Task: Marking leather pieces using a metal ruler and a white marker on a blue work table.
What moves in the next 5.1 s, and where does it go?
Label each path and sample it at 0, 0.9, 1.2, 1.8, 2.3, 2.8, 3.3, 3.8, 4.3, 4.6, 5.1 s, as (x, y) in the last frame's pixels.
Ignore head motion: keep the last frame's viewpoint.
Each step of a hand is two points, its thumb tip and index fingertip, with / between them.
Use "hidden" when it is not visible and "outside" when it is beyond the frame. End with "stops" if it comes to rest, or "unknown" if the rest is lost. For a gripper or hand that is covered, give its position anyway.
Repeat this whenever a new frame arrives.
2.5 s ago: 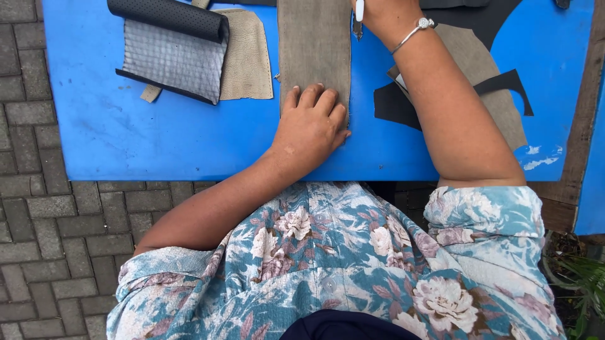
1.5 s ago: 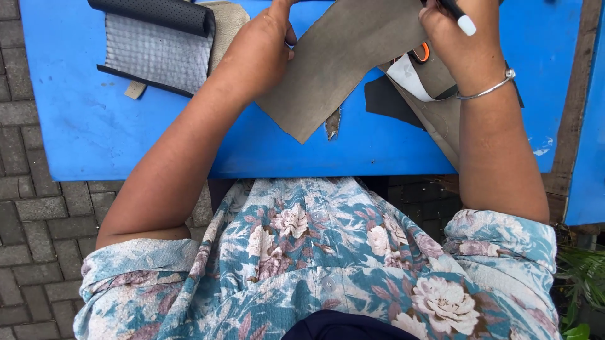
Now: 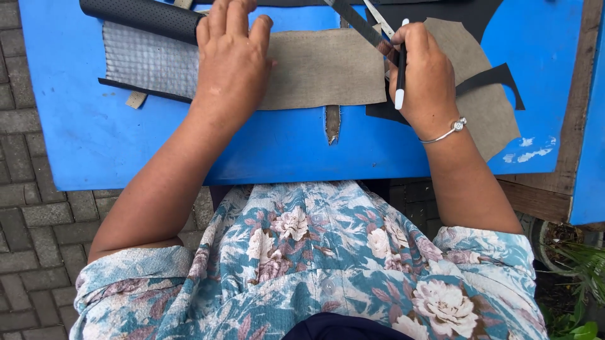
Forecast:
rectangular tan leather piece: (307, 69) (301, 67) (305, 68) (309, 66) (310, 78) (311, 68) (310, 68) (308, 66) (299, 67) stops
metal ruler: (364, 28) (315, 43) (305, 42) (303, 41) (338, 42) (294, 43) (310, 43) (310, 43) (341, 39) (348, 46) (342, 46)
black and white marker: (402, 64) (344, 49) (330, 47) outside (248, 7) (293, 5) (382, 12) (379, 47) (432, 40) (426, 44) (360, 11)
left hand: (269, 62)/(261, 25) (323, 125)/(318, 75) (325, 105)/(303, 45) (327, 98)/(306, 47) (324, 100)/(305, 53) (328, 102)/(304, 47) (325, 100)/(304, 48) (325, 99)/(303, 47) (360, 105)/(340, 45) stops
right hand: (392, 59)/(398, 42) (331, 60)/(327, 29) (317, 59)/(313, 26) (295, 3)/(289, 3) (228, 21)/(223, 15) (274, 18)/(273, 18) (362, 17)/(360, 17) (370, 51)/(358, 25) (409, 47)/(403, 16) (412, 53)/(404, 28) (340, 13)/(332, 18)

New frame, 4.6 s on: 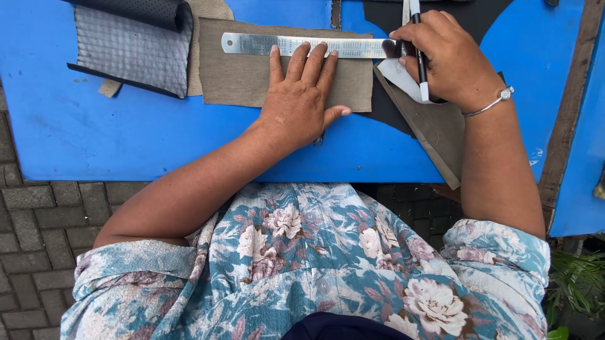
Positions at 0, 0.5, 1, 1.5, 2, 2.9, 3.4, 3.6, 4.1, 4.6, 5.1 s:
rectangular tan leather piece: (284, 64) (284, 65) (284, 65) (285, 65) (283, 68) (288, 72) (292, 73) (293, 86) (292, 83) (291, 70) (290, 70)
metal ruler: (340, 48) (334, 47) (332, 48) (340, 48) (326, 43) (296, 54) (281, 53) (335, 55) (341, 56) (294, 55) (295, 53)
black and white marker: (420, 51) (352, 13) (355, 20) (421, 26) (387, 50) (346, 68) (286, 45) (244, 36) (242, 31) (333, 29) (339, 27)
left hand: (351, 110)/(335, 52) (353, 106)/(333, 50) (350, 108)/(334, 50) (348, 104)/(333, 50) (335, 103)/(321, 48) (300, 112)/(287, 59) (306, 104)/(285, 51) (305, 104)/(288, 53) (303, 106)/(284, 54) (305, 106)/(284, 54) (306, 102)/(283, 53)
right hand: (404, 60)/(398, 33) (331, 14)/(323, 18) (333, 20)/(332, 27) (401, 27)/(396, 31) (377, 50)/(367, 30) (340, 65)/(328, 50) (270, 44)/(263, 33) (227, 39)/(221, 32) (228, 34)/(225, 31) (314, 27)/(315, 37) (314, 23)/(324, 22)

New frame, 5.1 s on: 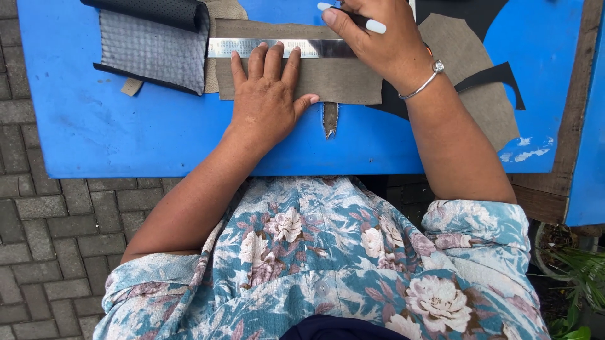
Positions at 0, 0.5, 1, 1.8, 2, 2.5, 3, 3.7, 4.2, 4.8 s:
metal ruler: (307, 48) (314, 45) (329, 48) (329, 48) (331, 48) (332, 48) (316, 59) (313, 41) (314, 52) (314, 33)
black and white marker: (352, 18) (381, 50) (397, 37) (378, 23) (405, 22) (404, 37) (380, 56) (377, 47) (372, 56) (382, 47)
left hand: (319, 95)/(296, 48) (325, 97)/(305, 46) (340, 102)/(324, 50) (339, 101)/(323, 51) (339, 101)/(325, 51) (339, 101)/(323, 50) (321, 111)/(306, 61) (318, 90)/(309, 43) (317, 106)/(305, 56) (316, 88)/(310, 38)
right hand: (328, 15)/(337, 15) (375, 48)/(369, 37) (379, 38)/(376, 11) (358, 19)/(355, 24) (387, 19)/(384, 25) (386, 43)/(380, 19) (376, 61)/(363, 49) (372, 48)/(363, 35) (368, 60)/(357, 48) (378, 48)/(367, 34)

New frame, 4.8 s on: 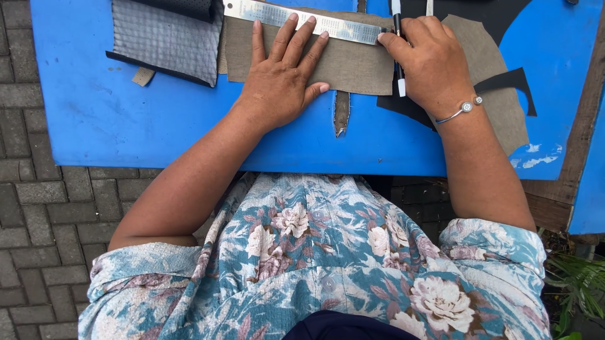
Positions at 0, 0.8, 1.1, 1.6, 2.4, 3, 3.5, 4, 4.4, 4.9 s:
rectangular tan leather piece: (316, 55) (319, 49) (320, 48) (320, 48) (318, 49) (317, 70) (322, 52) stops
metal ruler: (331, 27) (328, 33) (326, 32) (325, 30) (323, 32) (356, 37) (321, 34) stops
black and white marker: (399, 45) (394, 43) (404, 37) (451, 35) outside outside outside (402, 13) (454, 15) (405, 40)
orange-handled scissors: (430, 11) (430, 11) (430, 11) (445, 14) (461, 18) stops
rounded tan leather piece: (484, 76) (484, 76) (484, 76) (504, 77) (501, 82) stops
curved black leather strip: (487, 85) (487, 85) (487, 85) (504, 81) (500, 95) stops
left hand: (330, 84)/(327, 32) (331, 91)/(319, 38) (332, 89)/(320, 36) (333, 89)/(321, 35) (332, 88)/(319, 37) (329, 91)/(316, 41) stops
right hand: (394, 46)/(385, 32) (391, 47)/(380, 32) (395, 39)/(383, 25) (431, 61)/(442, 11) outside outside outside/(301, 3) (405, 5)/(394, 8) (441, 11)/(435, 15) (403, 48)/(393, 31)

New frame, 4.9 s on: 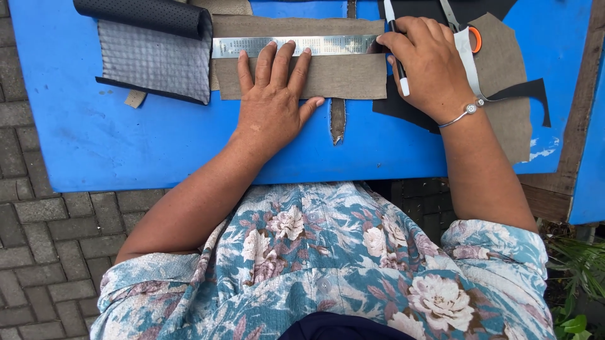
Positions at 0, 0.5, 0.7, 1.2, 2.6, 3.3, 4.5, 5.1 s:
rectangular tan leather piece: (310, 60) (310, 64) (312, 64) (300, 61) (297, 60) (302, 59) (301, 66) (296, 63)
metal ruler: (314, 45) (314, 49) (315, 49) (350, 57) (340, 48) (359, 47) (323, 57) (319, 61)
black and white marker: (397, 45) (396, 55) (396, 57) (439, 59) (335, 22) (437, 18) (375, 57) (377, 64)
left hand: (325, 99)/(306, 50) (325, 100)/(305, 52) (325, 100)/(305, 52) (343, 115)/(331, 62) (345, 111)/(328, 54) (343, 110)/(329, 55) (331, 116)/(312, 62) (331, 117)/(313, 65)
right hand: (395, 53)/(384, 37) (393, 59)/(382, 41) (393, 57)/(384, 43) (433, 58)/(427, 48) (317, 18)/(310, 24) (420, 12)/(407, 19) (372, 61)/(357, 51) (370, 65)/(358, 57)

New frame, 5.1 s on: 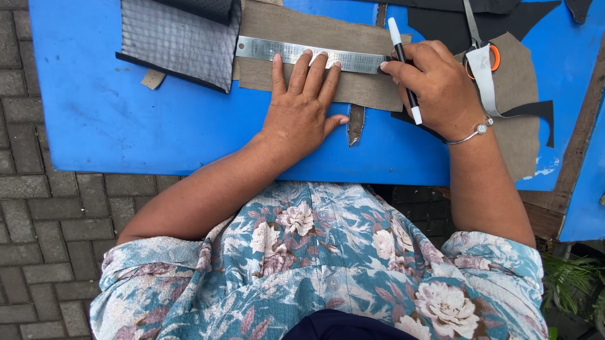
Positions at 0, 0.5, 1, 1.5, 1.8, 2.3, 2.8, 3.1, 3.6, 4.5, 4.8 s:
rectangular tan leather piece: (321, 60) (322, 55) (324, 55) (323, 54) (324, 55) (336, 83) (337, 83) (337, 72) (325, 55) (322, 67) (320, 56)
metal ruler: (345, 61) (346, 49) (347, 57) (342, 56) (342, 56) (288, 54) (289, 54) (338, 56) (344, 56) (343, 55) (346, 61)
black and white marker: (405, 71) (401, 58) (399, 67) (397, 63) (400, 58) (296, 28) (292, 25) (337, 28) (394, 33) (368, 59) (373, 56)
left hand: (349, 118)/(337, 64) (339, 87)/(339, 52) (335, 93)/(337, 60) (331, 89)/(334, 59) (327, 91)/(334, 61) (325, 92)/(335, 62) (342, 106)/(332, 62) (344, 107)/(333, 60) (344, 106)/(334, 61) (348, 119)/(342, 78) (348, 116)/(335, 81)
right hand: (396, 71)/(386, 61) (393, 62)/(384, 47) (395, 68)/(383, 56) (391, 63)/(381, 51) (394, 61)/(384, 43) (281, 35)/(271, 25) (278, 30)/(271, 28) (321, 30)/(316, 29) (378, 33)/(371, 33) (369, 62)/(361, 48) (376, 72)/(365, 48)

